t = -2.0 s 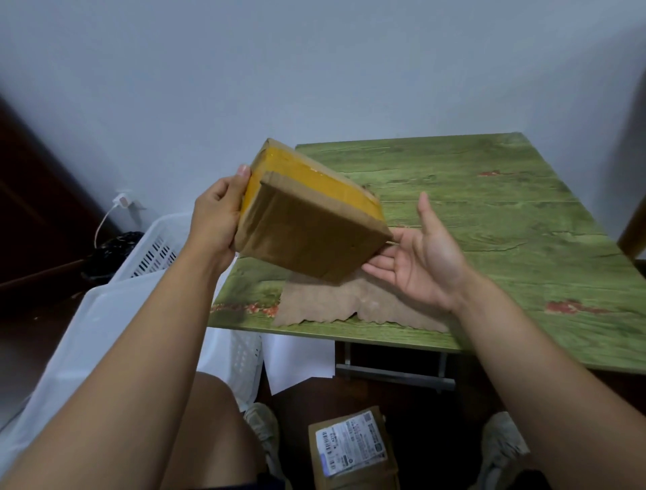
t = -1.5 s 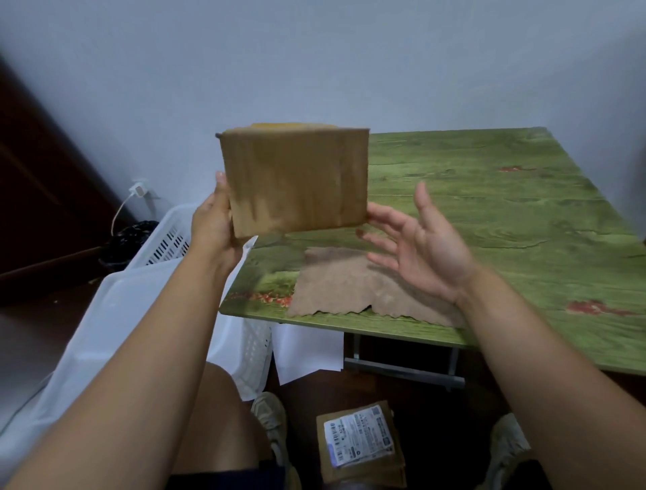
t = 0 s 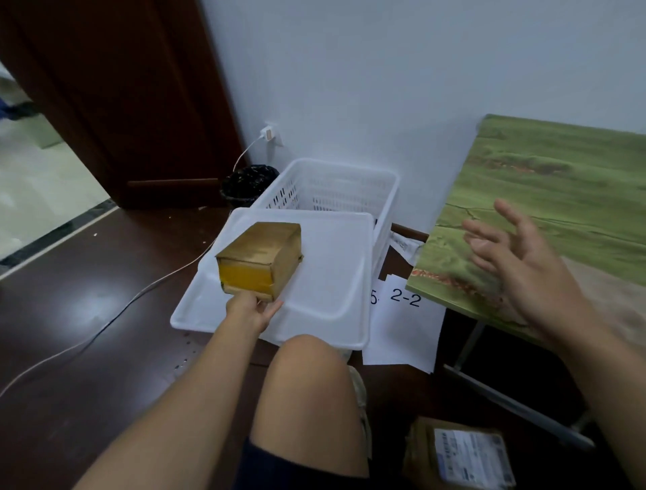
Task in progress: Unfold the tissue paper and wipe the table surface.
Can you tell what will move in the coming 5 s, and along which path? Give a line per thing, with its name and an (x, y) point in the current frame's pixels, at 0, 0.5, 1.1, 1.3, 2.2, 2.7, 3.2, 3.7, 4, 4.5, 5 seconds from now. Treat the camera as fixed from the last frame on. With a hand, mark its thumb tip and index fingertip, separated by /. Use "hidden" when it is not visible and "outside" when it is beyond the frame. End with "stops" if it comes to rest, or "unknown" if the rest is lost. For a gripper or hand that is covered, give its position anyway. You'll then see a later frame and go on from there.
beige tissue with scalloped edges: (596, 298) (596, 298) (603, 309) (630, 316) (614, 322) (645, 271) (589, 317) (582, 307) (532, 287) (495, 298) (476, 293)
left hand: (263, 289)/(263, 285) (274, 298)/(276, 297) (440, 208)/(450, 191) (597, 259)/(622, 263) (645, 335)/(623, 334) (629, 219)/outside (562, 244)/(554, 234) (445, 222)/(436, 226) (438, 211)/(453, 240) (421, 192)/(435, 231) (426, 190)/(435, 220)
right hand: (465, 233)/(491, 193) (496, 241)/(525, 196) (597, 307)/(577, 291) outside/(625, 306) (640, 296)/(608, 291) outside (628, 277)/(620, 258) (557, 300)/(561, 262) (499, 283)/(512, 246) (493, 311)/(478, 261) (470, 324)/(455, 268)

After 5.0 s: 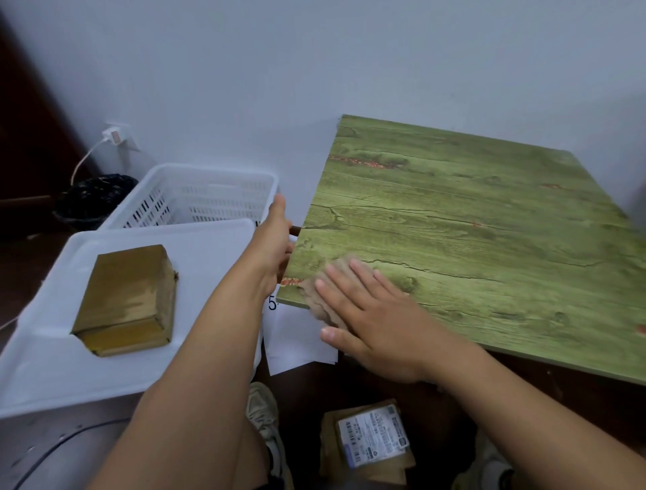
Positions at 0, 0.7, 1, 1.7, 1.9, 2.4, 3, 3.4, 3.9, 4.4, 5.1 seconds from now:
beige tissue with scalloped edges: (338, 293) (362, 287) (326, 275) (366, 297) (374, 300) (363, 296) (325, 230) (336, 180) (337, 150) (353, 139) (355, 225)
left hand: (281, 194)/(299, 223) (281, 202)/(305, 225) (279, 203)/(305, 227) (360, 244)/(371, 243) (372, 287)/(376, 277) (359, 266)/(366, 269) (306, 183)/(320, 198) (315, 154)/(319, 169) (335, 163)/(347, 172) (338, 166)/(343, 173) (317, 152)/(329, 169)
right hand: (329, 330)/(317, 271) (338, 310)/(343, 256) (299, 297)/(296, 253) (368, 325)/(375, 285) (384, 318)/(388, 297) (347, 296)/(360, 254) (303, 222)/(310, 196) (317, 169)/(327, 154) (327, 139)/(337, 129) (343, 129)/(353, 122) (344, 236)/(321, 214)

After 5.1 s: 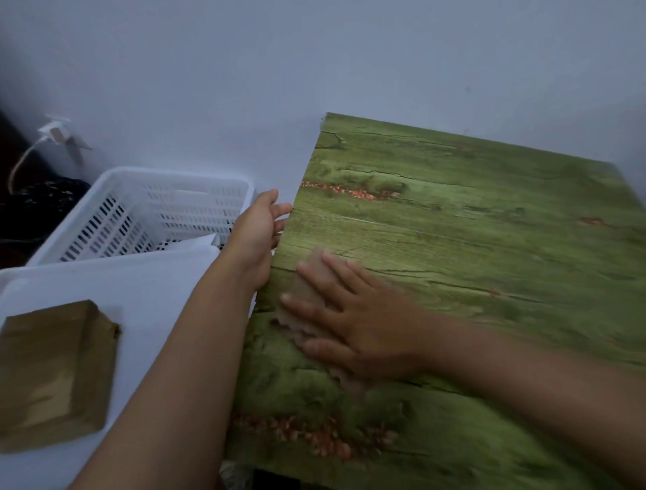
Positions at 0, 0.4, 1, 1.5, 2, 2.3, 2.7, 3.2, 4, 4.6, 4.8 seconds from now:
beige tissue with scalloped edges: (325, 315) (355, 419) (374, 225) (403, 155) (418, 183) (426, 285) (437, 400) (436, 231) (594, 184) (386, 170) (447, 180)
left hand: (278, 190)/(299, 208) (304, 202)/(306, 210) (323, 155)/(330, 173) (346, 163)/(336, 166) (361, 166)/(346, 151) (362, 165)/(345, 151) (362, 166)/(345, 151) (362, 165)/(346, 151) (365, 166)/(347, 153) (358, 146)/(331, 138) (357, 143)/(336, 153)
right hand: (307, 341)/(280, 291) (356, 462)/(306, 412) (361, 232)/(338, 201) (389, 148)/(390, 131) (403, 184)/(396, 159) (419, 308)/(387, 261) (463, 450)/(406, 416) (423, 238)/(398, 204) (576, 172)/(594, 168) (374, 164)/(376, 147) (432, 171)/(438, 150)

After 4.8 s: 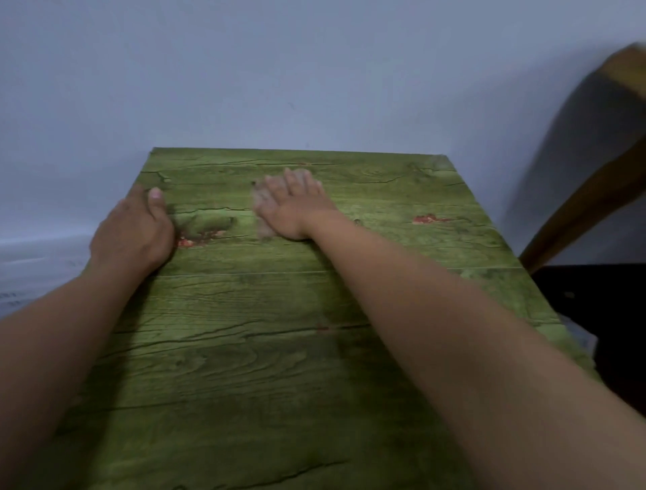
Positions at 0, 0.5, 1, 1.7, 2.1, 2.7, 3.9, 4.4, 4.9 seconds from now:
beige tissue with scalloped edges: (283, 204) (444, 211) (255, 238) (380, 253) (241, 309) (500, 327) (582, 425) (179, 488) outside
left hand: (154, 186)/(147, 197) (156, 181)/(150, 206) (117, 181)/(122, 217) (162, 218)/(151, 213) (160, 265)/(161, 260) (147, 346)/(142, 320) (106, 433)/(115, 416) (25, 449)/(87, 421) (111, 483)/(129, 482)
right hand: (257, 199)/(269, 172) (415, 203)/(439, 187) (225, 246)/(242, 202) (344, 243)/(366, 214) (197, 322)/(214, 266) (465, 313)/(486, 282) (554, 413)/(578, 368) outside/(132, 424) outside/(309, 453)

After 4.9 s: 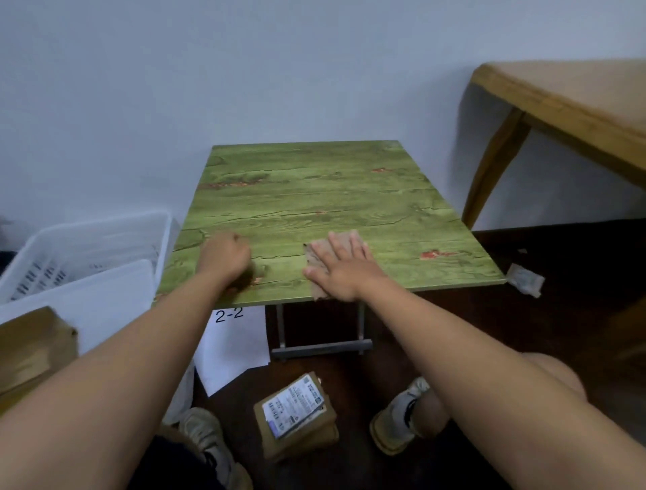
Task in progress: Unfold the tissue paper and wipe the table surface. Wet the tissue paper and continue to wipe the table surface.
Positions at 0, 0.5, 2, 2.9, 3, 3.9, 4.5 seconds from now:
beige tissue with scalloped edges: (335, 261) (473, 260) (227, 267) (256, 276) (264, 275) (225, 288) (73, 357)
left hand: (235, 240)/(238, 251) (267, 237)/(270, 248) (145, 248)/(159, 241) (225, 270)/(238, 261) (232, 267)/(239, 260) (223, 273)/(213, 287) (62, 380)/(74, 379)
right hand: (305, 268)/(313, 239) (443, 254)/(461, 238) (189, 284)/(196, 260) (262, 277)/(264, 259) (283, 268)/(285, 258) (230, 294)/(238, 282) (78, 366)/(82, 376)

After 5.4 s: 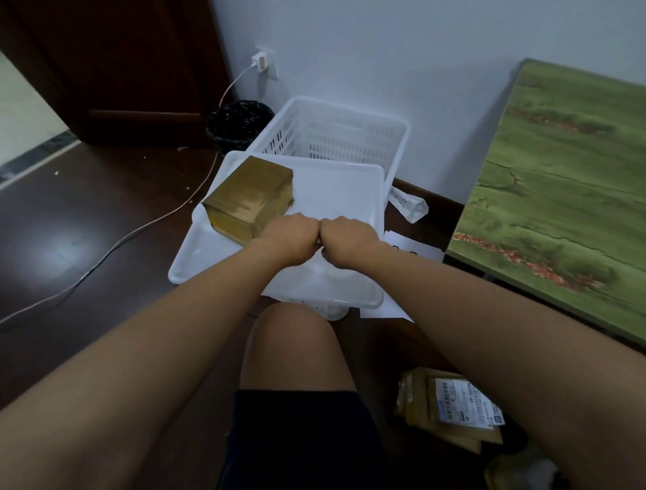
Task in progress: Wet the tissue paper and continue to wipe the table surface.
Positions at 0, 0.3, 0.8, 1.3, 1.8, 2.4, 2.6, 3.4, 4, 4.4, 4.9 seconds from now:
beige tissue with scalloped edges: (321, 240) (326, 233) (336, 220) (347, 205) (434, 168) (558, 254) (562, 253) (574, 250) (560, 253) (531, 266) (535, 274)
left hand: (315, 232)/(309, 233) (304, 230)/(304, 237) (305, 223)/(306, 231) (331, 193)/(322, 175) (453, 125)/(430, 130) (561, 203)/(570, 194) (540, 205)/(557, 183) (500, 184)/(522, 206) (449, 173)/(469, 190) (448, 175)/(473, 194) (466, 171)/(485, 187)
right hand: (327, 243)/(326, 234) (330, 231)/(328, 235) (333, 220)/(331, 223) (333, 204)/(345, 205) (456, 149)/(449, 160) outside (644, 224)/(627, 205) (541, 247)/(548, 208) (537, 257)/(539, 214) (527, 289)/(501, 231) (562, 284)/(546, 278)

